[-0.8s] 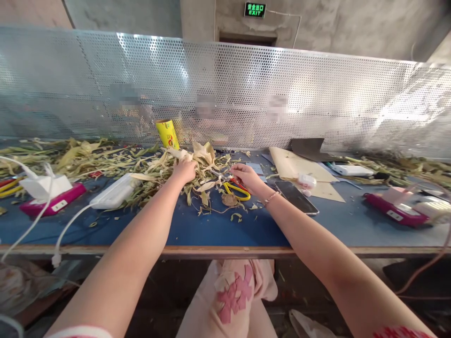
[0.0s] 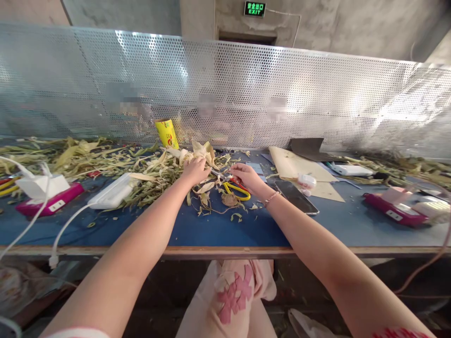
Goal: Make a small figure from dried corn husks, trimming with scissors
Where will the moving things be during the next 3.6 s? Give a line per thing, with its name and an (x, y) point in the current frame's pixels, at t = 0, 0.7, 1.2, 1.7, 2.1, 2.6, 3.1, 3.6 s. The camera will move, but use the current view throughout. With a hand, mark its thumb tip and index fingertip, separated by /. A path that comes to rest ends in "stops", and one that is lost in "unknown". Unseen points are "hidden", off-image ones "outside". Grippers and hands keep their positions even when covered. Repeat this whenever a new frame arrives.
pale dried corn husk piece: (176, 154) (176, 154) (176, 154) (176, 154) (175, 155) (178, 148) (175, 146) (167, 146)
left hand: (209, 168)/(207, 162) (211, 181)/(205, 180) (208, 172)/(202, 179) (202, 164)/(199, 170) (190, 168)/(186, 165) (181, 154)/(182, 143) (178, 150)/(174, 137) (159, 149)/(158, 145)

